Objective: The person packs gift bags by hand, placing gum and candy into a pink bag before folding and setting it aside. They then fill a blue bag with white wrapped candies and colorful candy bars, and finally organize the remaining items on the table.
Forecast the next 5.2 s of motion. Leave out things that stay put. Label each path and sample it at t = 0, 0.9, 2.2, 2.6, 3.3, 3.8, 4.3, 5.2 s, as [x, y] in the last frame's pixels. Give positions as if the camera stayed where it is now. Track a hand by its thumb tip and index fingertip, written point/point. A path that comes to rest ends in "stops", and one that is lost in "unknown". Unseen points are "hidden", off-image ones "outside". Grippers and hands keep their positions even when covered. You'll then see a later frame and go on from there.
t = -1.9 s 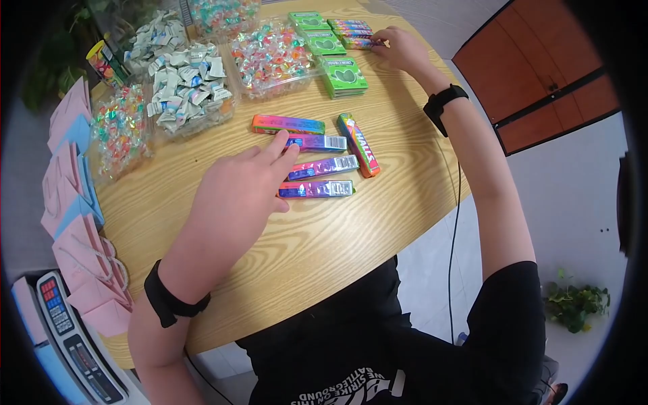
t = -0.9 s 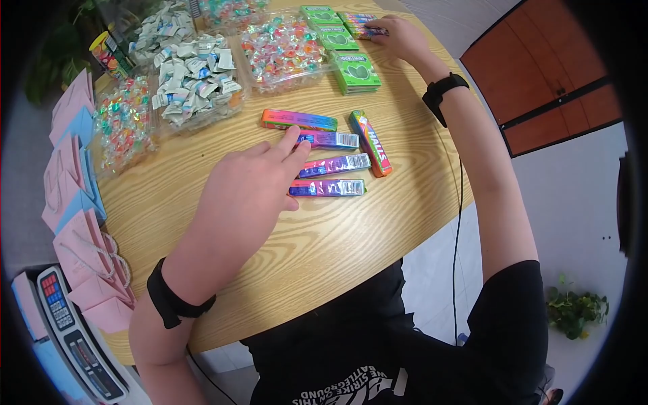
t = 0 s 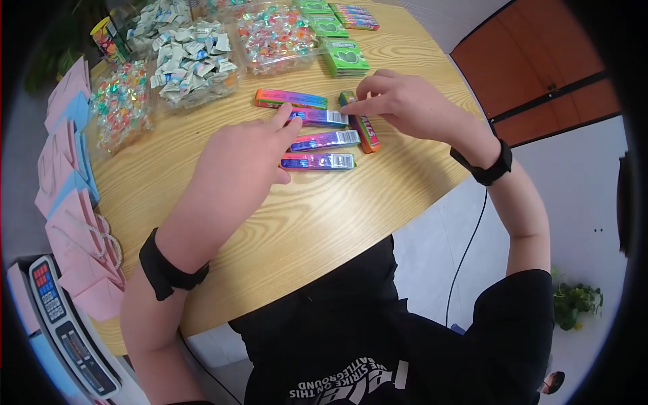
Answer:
rainbow Halls candy stick: [359, 122] [387, 96] [365, 31] stops
rainbow Halls candy stick: [315, 117] [315, 117] [315, 117] [315, 117] [370, 111] [381, 100] [396, 101] [367, 35]
right hand: [379, 106]/[354, 106] [394, 101]/[389, 86] [373, 30]/[370, 23] [378, 55]/[369, 46] [384, 97]/[379, 90] [395, 99]/[389, 86] [408, 105]/[391, 83] [370, 35]/[366, 28]

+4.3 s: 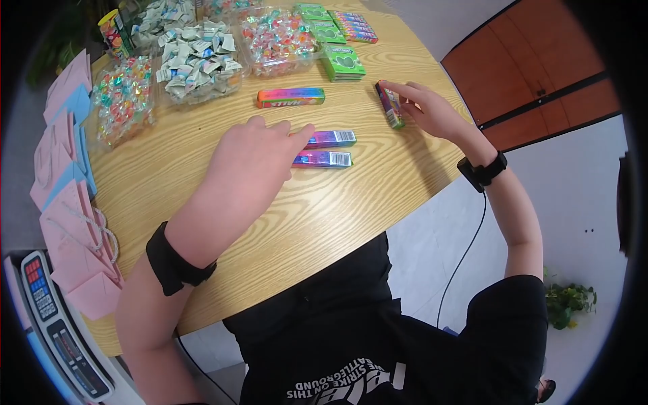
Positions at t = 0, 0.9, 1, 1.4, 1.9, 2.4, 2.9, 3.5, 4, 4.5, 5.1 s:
rainbow Halls candy stick: [390, 105] [364, 42] stops
rainbow Halls candy stick: [324, 139] [324, 139] [324, 139] [324, 139] [348, 112] [368, 114] [381, 118] [389, 97] [371, 53] stops
rainbow Halls candy stick: [318, 159] [318, 159] [318, 159] [318, 159] [318, 159] [318, 159] [318, 159] [318, 159] [318, 159] [318, 159] [309, 137]
left hand: [279, 171]/[304, 129] [280, 171]/[302, 129] [280, 172]/[303, 128] [279, 164]/[293, 131] [278, 163]/[279, 143] stops
right hand: [401, 109]/[385, 88] [366, 42]/[363, 36] [366, 43]/[363, 36] [376, 48]/[372, 33] [369, 112]/[361, 103] [386, 113]/[372, 98] [389, 115]/[369, 103] [402, 102]/[398, 89] [381, 56]/[379, 48] [375, 52]/[375, 46] [334, 148]/[319, 126]

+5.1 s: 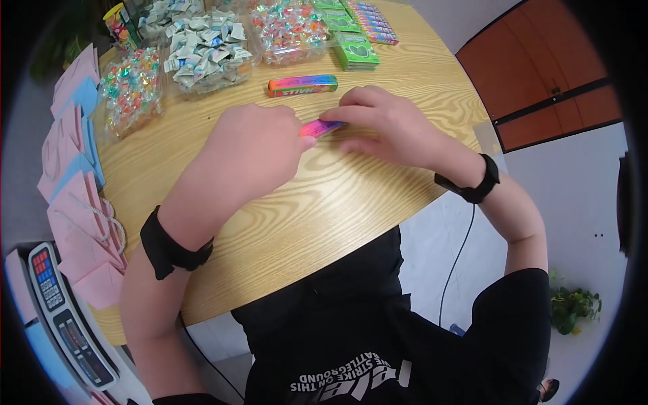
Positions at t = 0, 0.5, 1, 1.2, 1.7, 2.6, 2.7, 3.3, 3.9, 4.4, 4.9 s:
rainbow Halls candy stick: [322, 127] [330, 125] [366, 118] [369, 119] [399, 71] [404, 91] [405, 92] [389, 47] stops
rainbow Halls candy stick: [303, 85] [303, 85] [303, 85] [303, 85] [303, 85] [303, 85] [303, 85] [303, 85] [303, 85] [325, 85] [343, 103]
left hand: [302, 144]/[281, 138] [300, 150]/[294, 131] [296, 158]/[291, 134] [297, 158]/[289, 135] [294, 151]/[290, 139] [295, 154]/[288, 138] [293, 150]/[289, 139] [294, 153]/[290, 138] stops
right hand: [348, 138]/[332, 116] [354, 117]/[338, 100] [363, 134]/[357, 107] [380, 123]/[373, 94] [407, 75]/[405, 63] [427, 103]/[425, 98] [425, 98]/[423, 90] [396, 51]/[396, 43] [379, 42]/[380, 29] [348, 101]/[347, 91] [372, 103]/[336, 102]

